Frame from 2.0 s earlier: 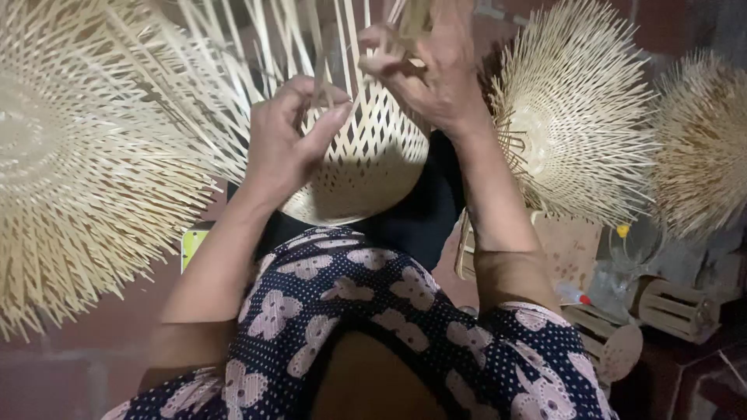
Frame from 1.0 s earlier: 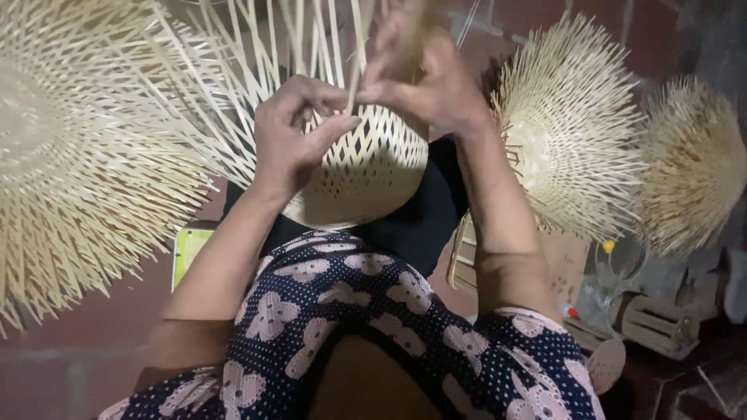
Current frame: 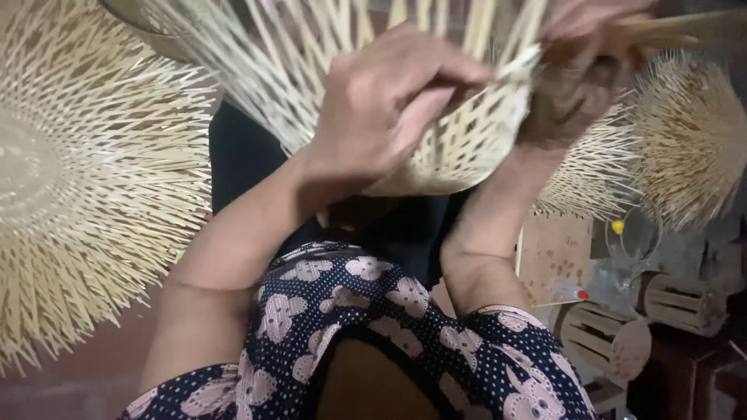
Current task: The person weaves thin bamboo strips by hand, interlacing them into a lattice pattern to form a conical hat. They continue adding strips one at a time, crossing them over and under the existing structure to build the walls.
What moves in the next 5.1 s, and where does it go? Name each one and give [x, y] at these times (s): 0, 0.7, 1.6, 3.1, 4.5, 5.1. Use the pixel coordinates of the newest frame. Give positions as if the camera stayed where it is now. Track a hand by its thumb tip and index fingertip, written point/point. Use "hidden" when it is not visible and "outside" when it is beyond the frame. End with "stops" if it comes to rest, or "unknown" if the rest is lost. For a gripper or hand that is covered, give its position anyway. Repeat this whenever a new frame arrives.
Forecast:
partly woven bamboo hat: [414, 111] [338, 144] [328, 154] [314, 154] [324, 158] [325, 158]
left hand: [459, 76]/[479, 67] [333, 102]/[325, 68] [339, 119]/[341, 132] [305, 124]/[294, 121] [330, 121]/[318, 118] [313, 135]/[326, 136]
right hand: [553, 32]/[549, 18] [382, 40]/[369, 50] [325, 101]/[324, 75] [348, 62]/[356, 72] [347, 103]/[352, 78] [335, 87]/[338, 69]

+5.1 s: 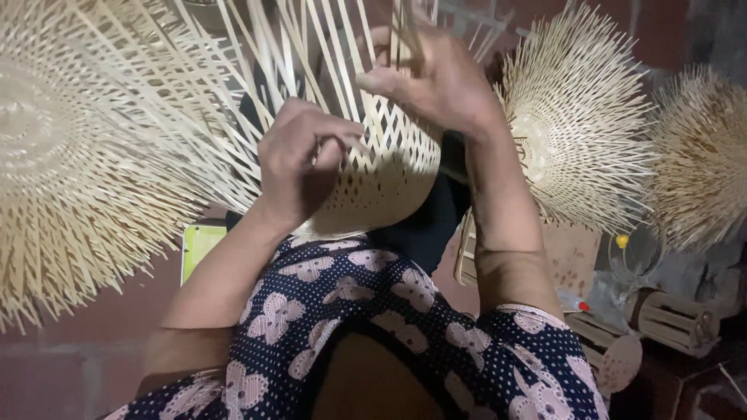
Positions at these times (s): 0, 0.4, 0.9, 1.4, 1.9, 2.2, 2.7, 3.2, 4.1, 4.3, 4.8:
partly woven bamboo hat: [350, 152] [347, 153] [347, 153] [379, 123] [436, 119] [437, 122] [339, 142] [333, 146] stops
left hand: [341, 128]/[354, 130] [358, 130]/[362, 137] [348, 123]/[337, 124] [326, 51]/[318, 27] [408, 74]/[412, 53] [422, 78]/[426, 73] [304, 101]/[296, 77] [303, 106]/[283, 82] [307, 100]/[297, 59] [320, 104]/[297, 80] [303, 102]/[284, 112]
right hand: [367, 80]/[371, 62] [354, 109]/[346, 25] [352, 98]/[369, 92] [491, 44]/[480, 40] [636, 91]/[617, 96] [570, 55]/[556, 54] [400, 64]/[390, 54] [396, 62]/[390, 73] [395, 65]/[386, 67] [390, 66]/[384, 68] [393, 70]/[403, 87]

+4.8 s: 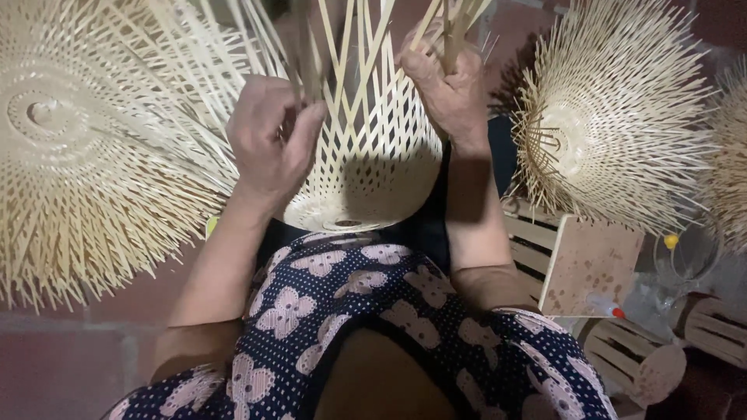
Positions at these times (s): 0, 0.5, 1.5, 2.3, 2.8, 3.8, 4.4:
left hand: [322, 98]/[304, 108] [340, 90]/[335, 106] [354, 126]/[343, 120] [363, 122]/[374, 131] [379, 129]/[366, 132] [363, 101]/[360, 105] [374, 127]/[373, 132]
right hand: [414, 65]/[425, 83] [409, 62]/[417, 84] [393, 69]/[396, 74] [392, 94]/[397, 48] [400, 114]/[401, 84] [384, 82]/[395, 81] [385, 95]/[389, 33]

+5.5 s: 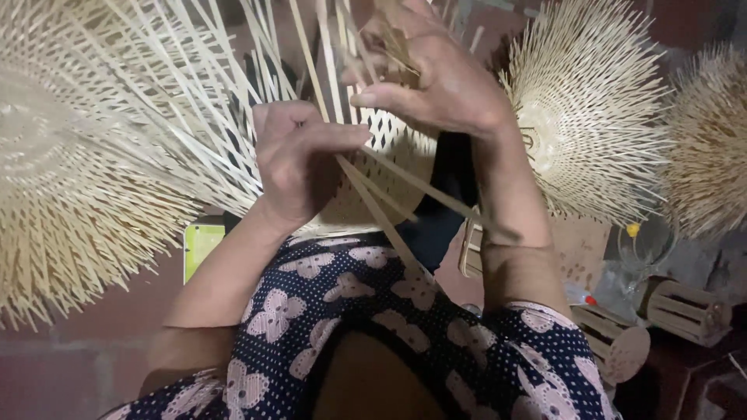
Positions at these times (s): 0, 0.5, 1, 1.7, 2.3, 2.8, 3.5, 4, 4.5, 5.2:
partly woven bamboo hat: [343, 149] [339, 149] [349, 146] [358, 151] [349, 153] [356, 140] [361, 138] [350, 143] [347, 145] [344, 150]
left hand: [319, 169]/[360, 141] [344, 122]/[332, 117] [356, 114]/[352, 107] [397, 156]/[367, 129] [356, 128]/[345, 128] [324, 106]/[321, 97] [348, 95]/[345, 88] [359, 120]/[351, 123] [368, 128]/[359, 129] [359, 126]/[346, 120]
right hand: [352, 110]/[347, 29] [356, 101]/[355, 77] [381, 69]/[383, 64] [371, 89]/[385, 76] [364, 82]/[371, 64] [416, 72]/[419, 80] [433, 63]/[426, 71] [394, 69]/[397, 74] [385, 83]/[388, 49] [377, 108]/[379, 89]

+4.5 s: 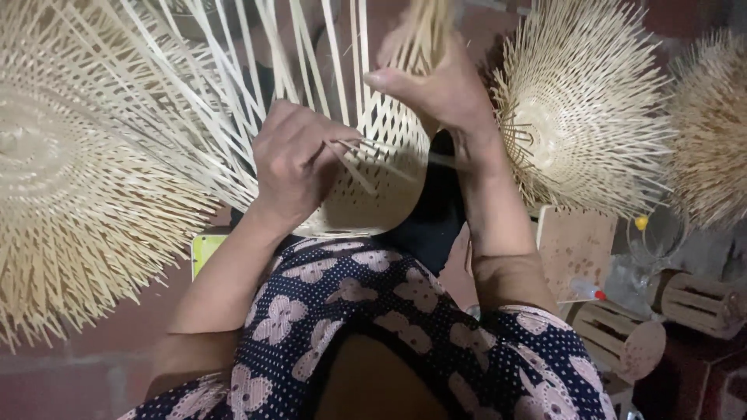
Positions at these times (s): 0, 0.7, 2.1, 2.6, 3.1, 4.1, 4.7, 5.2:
partly woven bamboo hat: [341, 149] [339, 154] [338, 156] [334, 157] [339, 156] [366, 144] [357, 148] [350, 151]
left hand: [361, 133]/[352, 134] [352, 131]/[339, 125] [360, 148]/[355, 146] [345, 132]/[331, 117] [332, 138]/[329, 133] [389, 126]/[395, 120] [389, 140]/[404, 141] [379, 138]/[392, 144]
right hand: [377, 88]/[379, 55] [370, 112]/[372, 94] [359, 109]/[359, 80] [360, 125]/[361, 109] [361, 100]/[375, 92] [440, 78]/[440, 72] [388, 97]/[392, 68] [382, 100]/[414, 71]

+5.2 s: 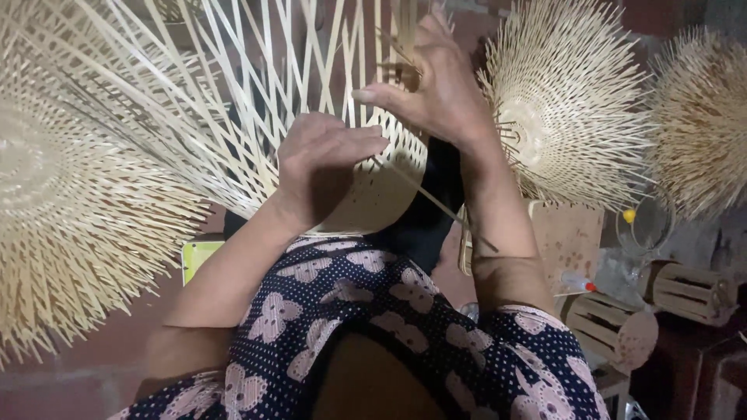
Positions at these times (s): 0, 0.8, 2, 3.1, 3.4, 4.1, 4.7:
left hand: [366, 141]/[380, 146] [352, 124]/[343, 114] [324, 138]/[318, 145] [359, 152]/[353, 146] [344, 145]/[345, 159] [366, 164]/[359, 160] [360, 159]/[352, 158]
right hand: [369, 103]/[400, 73] [363, 116]/[365, 92] [371, 56]/[380, 76] [374, 74]/[375, 52] [368, 102]/[366, 66] [357, 126]/[376, 96] [361, 129]/[362, 111]

